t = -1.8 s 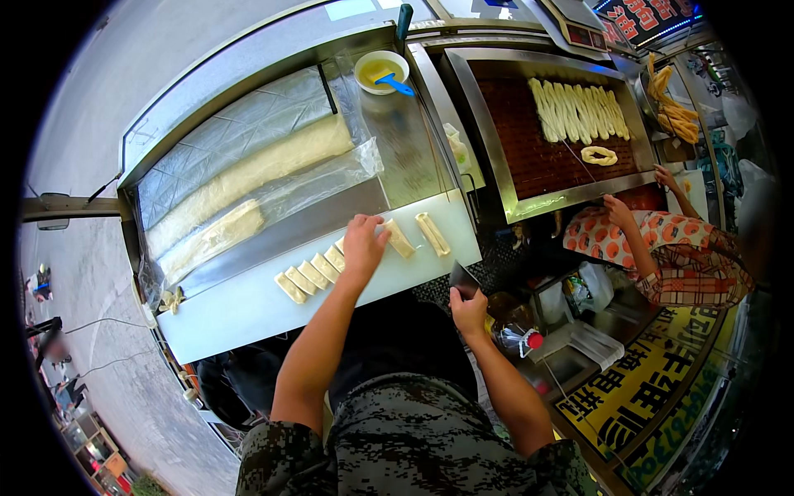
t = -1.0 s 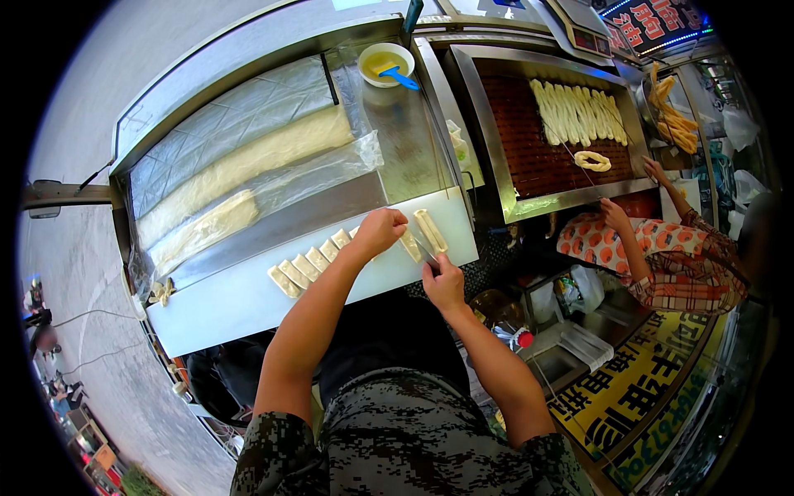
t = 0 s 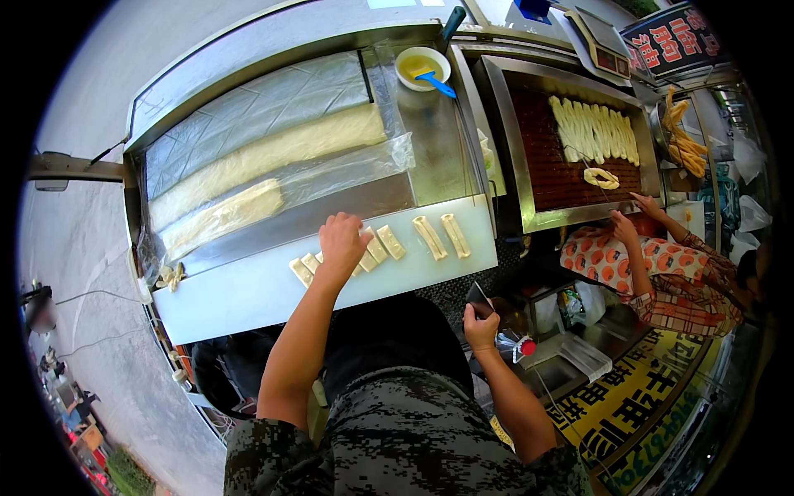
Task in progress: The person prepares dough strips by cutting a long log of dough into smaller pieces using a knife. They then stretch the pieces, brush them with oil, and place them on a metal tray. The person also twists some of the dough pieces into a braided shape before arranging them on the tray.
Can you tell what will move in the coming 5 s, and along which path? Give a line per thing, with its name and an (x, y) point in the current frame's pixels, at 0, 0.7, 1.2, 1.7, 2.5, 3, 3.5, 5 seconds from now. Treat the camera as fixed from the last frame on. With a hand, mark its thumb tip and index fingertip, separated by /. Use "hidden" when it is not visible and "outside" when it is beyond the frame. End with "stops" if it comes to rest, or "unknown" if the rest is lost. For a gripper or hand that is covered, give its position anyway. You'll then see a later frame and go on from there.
dough knife with wooden handle: (479, 301) (459, 277) (439, 272) (417, 259) (450, 292) (438, 282) (425, 282) (413, 286)
grooved dough strip: (391, 242) (391, 242) (412, 254) (406, 252) (401, 245) stops
grooved dough strip: (375, 246) (375, 246) (375, 246) (375, 246) (375, 246) (375, 246) (391, 263) (379, 252)
left hand: (372, 229)/(365, 226) (388, 237)/(380, 233) (404, 239)/(405, 231) (398, 231)/(396, 228) (345, 257)/(338, 256) (358, 249)/(351, 246) (377, 251)/(381, 245) (322, 269)/(315, 268)
right hand: (467, 304)/(468, 306) (449, 286)/(452, 286) (435, 278)/(440, 275) (420, 267)/(424, 267) (440, 298)/(441, 300) (429, 290)/(432, 289) (418, 288)/(423, 282) (403, 291)/(405, 293)

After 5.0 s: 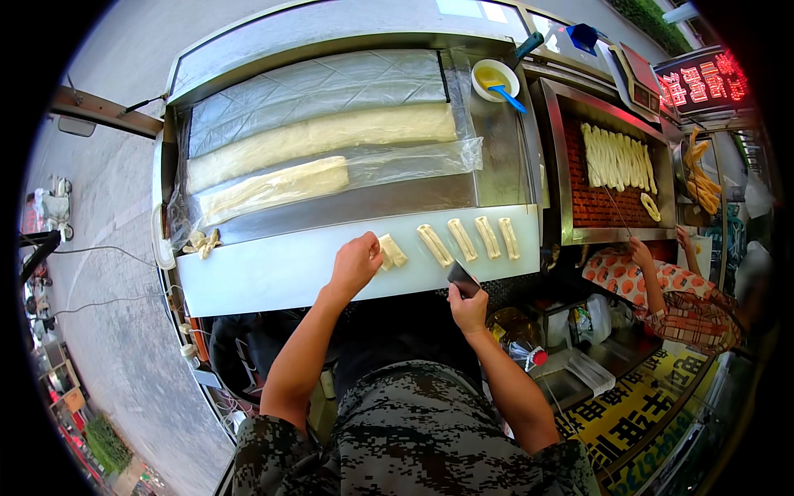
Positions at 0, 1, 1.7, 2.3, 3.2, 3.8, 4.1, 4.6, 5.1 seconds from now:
dough knife with wooden handle: (463, 280) (462, 282) (435, 270) (457, 287) (430, 269) (464, 288) (420, 207) (341, 110) (341, 110)
grooved dough strip: (509, 238) (509, 238) (509, 238) (509, 238) (509, 238) (509, 238) (509, 238) (509, 238) (521, 257)
grooved dough strip: (392, 250) (392, 250) (417, 257) (424, 266) (419, 260) stops
left hand: (379, 253)/(372, 251) (386, 244)/(380, 238) (409, 240)/(410, 237) (422, 265)/(425, 259) (406, 240)/(405, 238) (402, 236)/(396, 223) (399, 239)/(404, 224) (464, 203)/(464, 192) (519, 248)/(515, 242)
right hand: (453, 284)/(454, 286) (453, 289)/(459, 283) (434, 275)/(439, 274) (448, 291)/(454, 287) (431, 275)/(436, 274) (452, 287)/(453, 288) (448, 259)/(448, 253) (506, 264)/(508, 260) (513, 267)/(517, 254)

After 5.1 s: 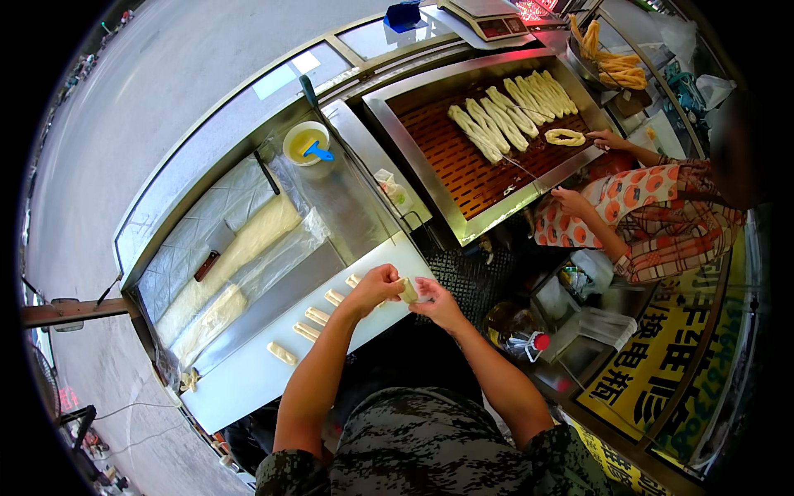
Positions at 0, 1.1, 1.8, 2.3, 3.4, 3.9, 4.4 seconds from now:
grooved dough strip: (408, 290) (423, 278) (419, 270) (442, 198) (456, 155) (449, 155) (449, 155)
grooved dough strip: (355, 281) (355, 281) (355, 281) (355, 281) (355, 281) (355, 281) (380, 289)
left hand: (402, 284)/(395, 280) (419, 282)/(409, 264) (335, 259)/(329, 251) (329, 143)/(324, 141) (422, 125)/(420, 122) (352, 298)/(345, 294) (378, 295)/(375, 275)
right hand: (414, 299)/(415, 284) (437, 271)/(426, 273) (506, 276)/(518, 268) (576, 266)/(576, 254) (490, 185)/(495, 182) (407, 298)/(403, 290) (393, 297)/(390, 294)

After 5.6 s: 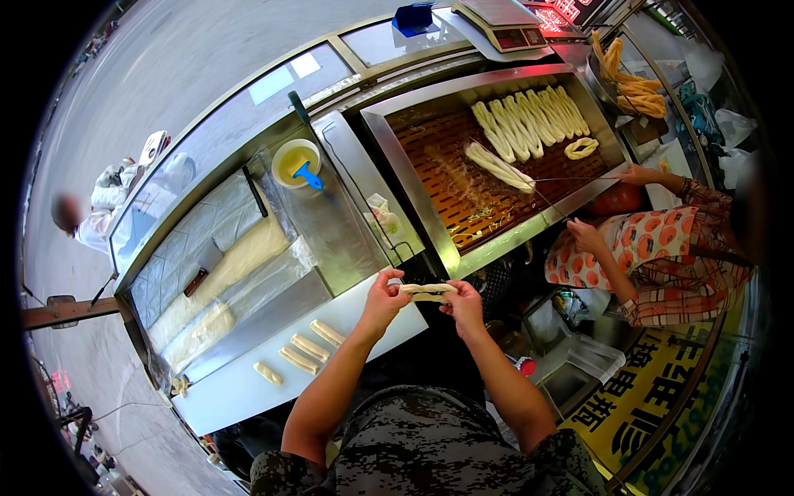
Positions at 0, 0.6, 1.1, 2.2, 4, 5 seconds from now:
grooved dough strip: (428, 293) (452, 204) (448, 184) (442, 179) stops
grooved dough strip: (329, 334) (329, 334) (329, 334) (329, 334) (436, 286) (440, 190)
left hand: (407, 290)/(402, 274) (336, 145)/(334, 143) (409, 131)/(408, 131) (330, 342)/(324, 340) (413, 284)/(410, 269) (408, 142)/(407, 141)
right hand: (446, 291)/(447, 283) (575, 271)/(580, 262) (489, 225)/(494, 222) (362, 339)/(358, 327) (461, 285)/(464, 275) (472, 232)/(476, 228)

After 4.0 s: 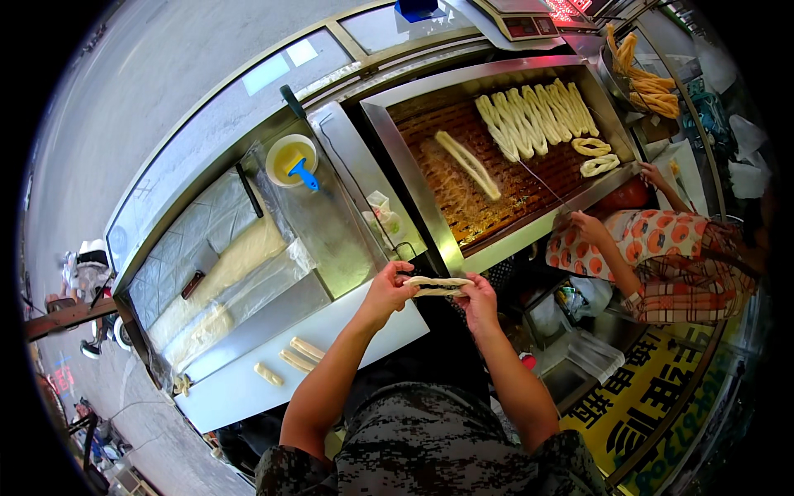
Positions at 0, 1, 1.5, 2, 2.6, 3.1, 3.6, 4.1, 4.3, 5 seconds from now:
grooved dough strip: (438, 286) (444, 182) hidden hidden hidden hidden hidden hidden hidden hidden
grooved dough strip: (309, 350) (309, 350) (309, 350) (309, 350) (335, 328) (385, 303) (422, 275) (442, 259) (445, 239) (443, 185)
left hand: (414, 285)/(411, 269) (409, 135)/(408, 134) (423, 178)/(423, 170) (304, 348)/(296, 343) (336, 337)/(329, 307) (358, 298)/(356, 283) (413, 285)/(403, 264) (370, 237)/(367, 226) (343, 186)/(341, 176) (405, 126)/(405, 123)
right hand: (464, 285)/(467, 273) (476, 228)/(480, 224) (471, 233)/(473, 227) (367, 337)/(366, 328) (349, 334)/(348, 333) (410, 301)/(410, 289) (433, 269)/(424, 269) (511, 276)/(517, 268) (544, 289)/(551, 283) (484, 230)/(488, 224)

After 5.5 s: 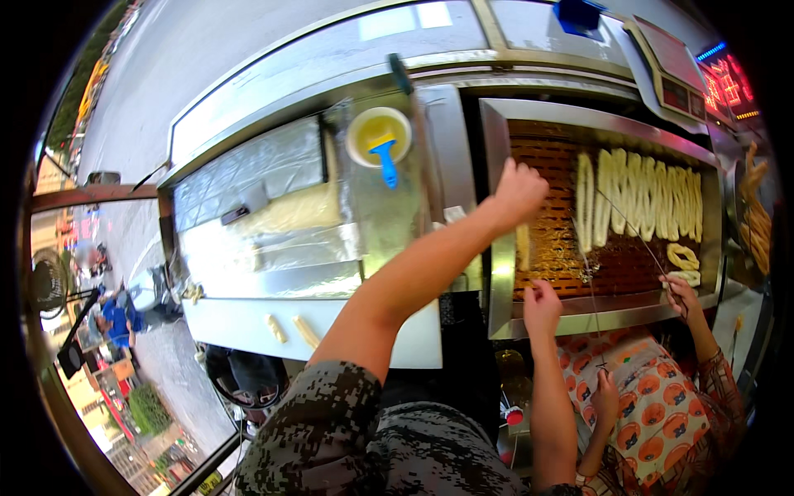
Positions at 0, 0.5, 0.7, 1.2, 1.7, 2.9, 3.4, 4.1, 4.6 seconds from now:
grooved dough strip: (306, 331) (306, 331) (307, 342) (326, 338) (392, 329) (412, 321) (448, 310) (544, 226) (515, 231)
left hand: (528, 199)/(528, 196) (302, 322)/(297, 313) (310, 332)/(306, 326) (329, 343)/(331, 316) (371, 312)/(374, 301) (318, 274)/(314, 262) (330, 220)/(325, 216) (528, 133)/(528, 128) (528, 164)/(528, 159)
right hand: (528, 290)/(532, 286) (389, 347)/(392, 337) (356, 343)/(356, 331) (345, 343)/(348, 338) (418, 331)/(425, 315) (502, 353)/(517, 346) (546, 380)/(561, 368) (550, 300)/(558, 297) (531, 275)/(540, 272)

